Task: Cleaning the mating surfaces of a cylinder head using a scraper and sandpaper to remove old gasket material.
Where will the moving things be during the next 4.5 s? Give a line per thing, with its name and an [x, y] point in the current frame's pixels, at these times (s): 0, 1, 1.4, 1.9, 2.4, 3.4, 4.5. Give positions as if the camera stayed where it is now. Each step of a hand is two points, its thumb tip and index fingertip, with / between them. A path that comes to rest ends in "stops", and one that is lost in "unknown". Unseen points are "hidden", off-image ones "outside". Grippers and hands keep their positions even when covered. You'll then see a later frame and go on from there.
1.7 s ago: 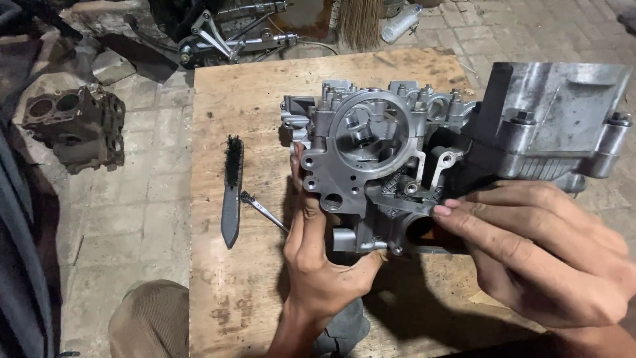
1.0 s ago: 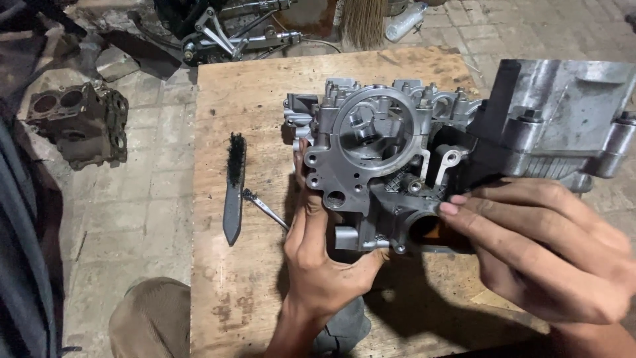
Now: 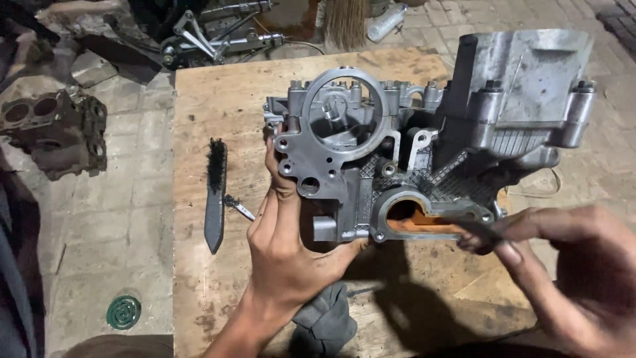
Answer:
flat metal scraper blade: [479, 232] [388, 287] [360, 315] [472, 291] [499, 255] [518, 241] [504, 236]
left hand: [365, 225]/[281, 149] [358, 225]/[272, 153] [356, 225]/[286, 148] [358, 223]/[283, 147] [356, 224]/[293, 152] [351, 229]/[297, 167] [349, 227]/[300, 173]
right hand: [501, 252]/[522, 231] [403, 307]/[403, 299] [384, 330]/[375, 315] [488, 305]/[500, 296] [492, 277]/[497, 273] [514, 261]/[520, 244] [486, 243]/[488, 249]

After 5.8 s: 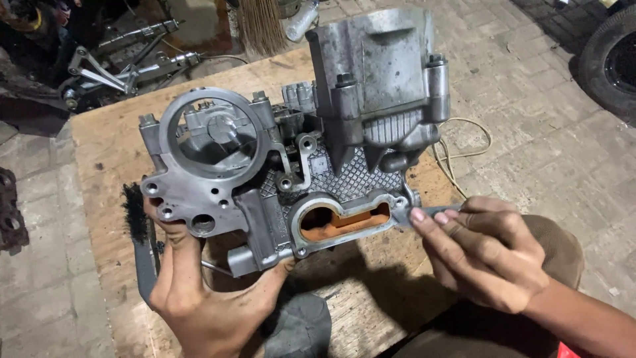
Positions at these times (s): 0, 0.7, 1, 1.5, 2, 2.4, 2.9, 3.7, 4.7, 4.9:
flat metal scraper blade: [427, 214] [421, 215] [411, 228] [409, 211] [412, 202] [412, 199] [414, 194] [372, 203] [403, 259] [386, 267]
left hand: [278, 250]/[214, 218] [280, 247]/[211, 210] [277, 247]/[209, 209] [282, 246]/[176, 194] [280, 246]/[202, 205] [273, 243]/[205, 205] [280, 245]/[213, 210] [288, 244]/[197, 194] [286, 247]/[184, 191] [292, 250]/[181, 194]
right hand: [423, 220]/[419, 225] [414, 259]/[414, 241] [398, 246]/[393, 248] [396, 238]/[395, 235] [406, 226]/[395, 224] [404, 232]/[396, 237] [420, 219]/[398, 227] [364, 225]/[362, 227] [415, 263]/[424, 263] [392, 279]/[413, 254]

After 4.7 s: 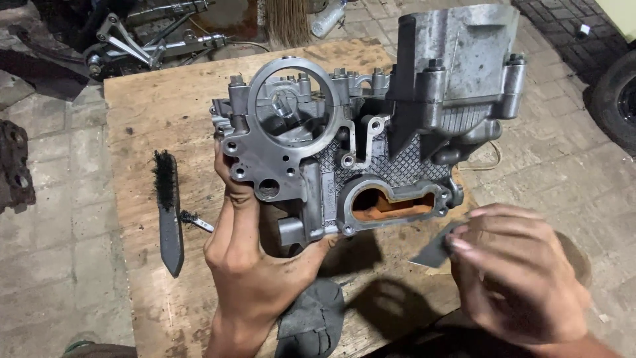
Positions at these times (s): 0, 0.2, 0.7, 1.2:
flat metal scraper blade: [437, 247] [413, 256] [383, 251] [370, 251]
left hand: [328, 220]/[249, 150] [334, 224]/[246, 152] [335, 224]/[233, 154] [334, 227]/[236, 156]
right hand: [448, 252]/[461, 250] [419, 267]/[443, 245] [388, 261]/[400, 248] [373, 265]/[381, 252]

